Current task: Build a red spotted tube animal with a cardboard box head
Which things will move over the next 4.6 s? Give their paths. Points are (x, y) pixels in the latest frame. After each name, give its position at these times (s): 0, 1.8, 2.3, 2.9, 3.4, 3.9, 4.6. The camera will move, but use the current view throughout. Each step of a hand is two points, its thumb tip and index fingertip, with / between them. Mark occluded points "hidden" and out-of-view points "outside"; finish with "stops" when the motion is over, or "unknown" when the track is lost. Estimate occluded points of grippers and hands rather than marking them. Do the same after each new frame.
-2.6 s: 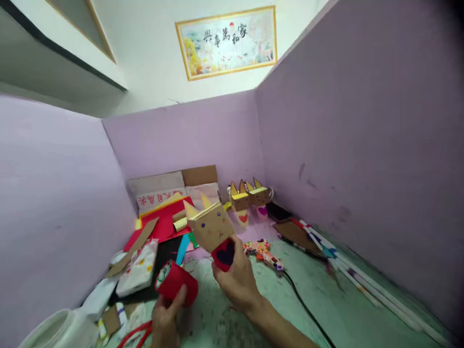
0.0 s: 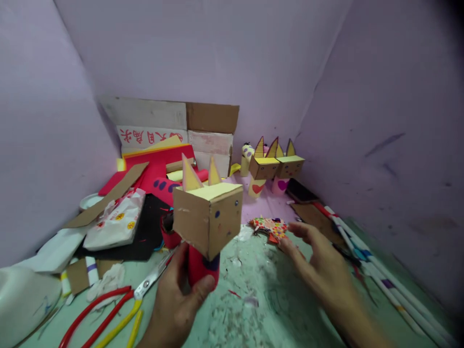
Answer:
red spotted tube animal with cardboard head: (204, 232) hidden hidden (214, 229) (198, 219) (171, 207) (171, 205)
floral patterned glue gun: (270, 229) (268, 234) (269, 234) (289, 232) (276, 222) (266, 225) (266, 225)
right hand: (278, 242)/(282, 231) (277, 258)/(258, 237) (275, 258)/(260, 244) (298, 252)/(289, 266) (282, 232)/(282, 244) (238, 240)/(236, 245) (213, 238)/(208, 244)

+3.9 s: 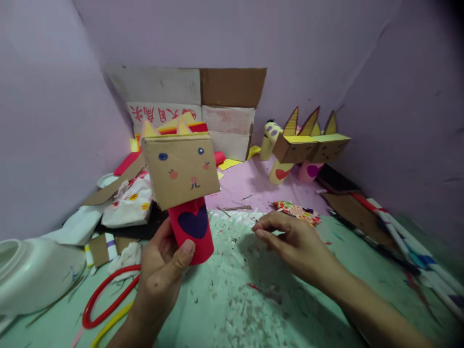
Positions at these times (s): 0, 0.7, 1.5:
right hand: (260, 231)/(257, 236) (229, 225)/(223, 230) (223, 227)/(224, 231)

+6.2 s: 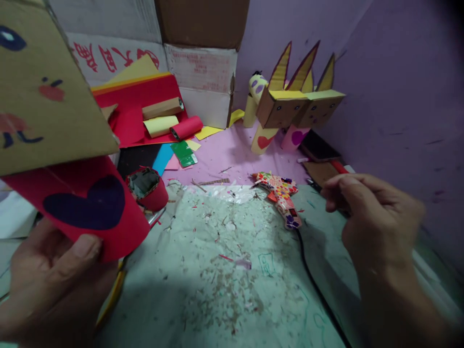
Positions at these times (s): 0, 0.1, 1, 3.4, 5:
red spotted tube animal with cardboard head: hidden hidden (83, 130) hidden (107, 184)
right hand: (341, 181)/(324, 188) (336, 183)/(320, 189) (317, 185)/(305, 189) (298, 208)/(294, 193) (253, 283)/(237, 250)

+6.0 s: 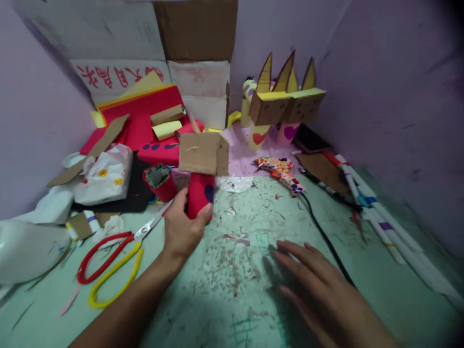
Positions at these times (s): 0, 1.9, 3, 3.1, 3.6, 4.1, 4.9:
right hand: (287, 287)/(270, 259) (282, 148)/(276, 149) (242, 211)/(247, 218) (230, 232)/(237, 236) (224, 244)/(231, 245) (228, 241)/(229, 245) (232, 240)/(231, 245)

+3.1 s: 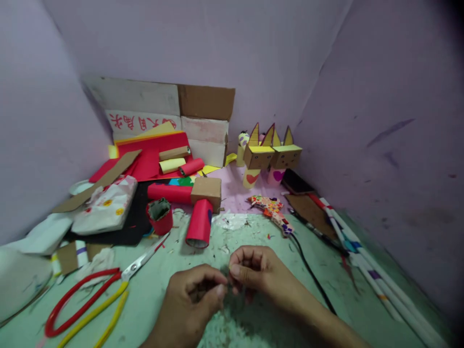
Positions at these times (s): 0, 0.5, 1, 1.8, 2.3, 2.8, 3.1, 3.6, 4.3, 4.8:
left hand: (225, 283)/(225, 291) (223, 288)/(229, 294) (222, 287)/(224, 302) (225, 281)/(223, 293) (223, 276)/(222, 288) (226, 281)/(225, 294) (223, 276)/(221, 288) (220, 286)/(218, 292) (224, 288)/(221, 294) (223, 290)/(223, 299)
right hand: (225, 273)/(231, 278) (218, 288)/(226, 289) (223, 285)/(223, 289) (227, 283)/(226, 290) (235, 270)/(226, 263) (230, 283)/(224, 286) (234, 279)/(225, 282) (230, 284)/(221, 288) (227, 286)/(218, 285) (228, 290)/(225, 295)

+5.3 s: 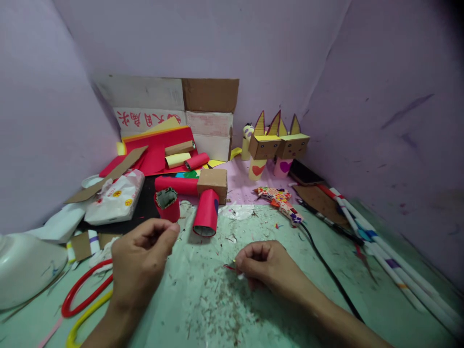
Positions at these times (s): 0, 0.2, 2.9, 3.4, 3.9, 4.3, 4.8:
left hand: (179, 227)/(177, 237) (171, 220)/(165, 242) (83, 264)/(96, 270) (44, 281)/(64, 283) (159, 286)/(161, 305) (234, 264)/(241, 265) (241, 268)/(249, 267)

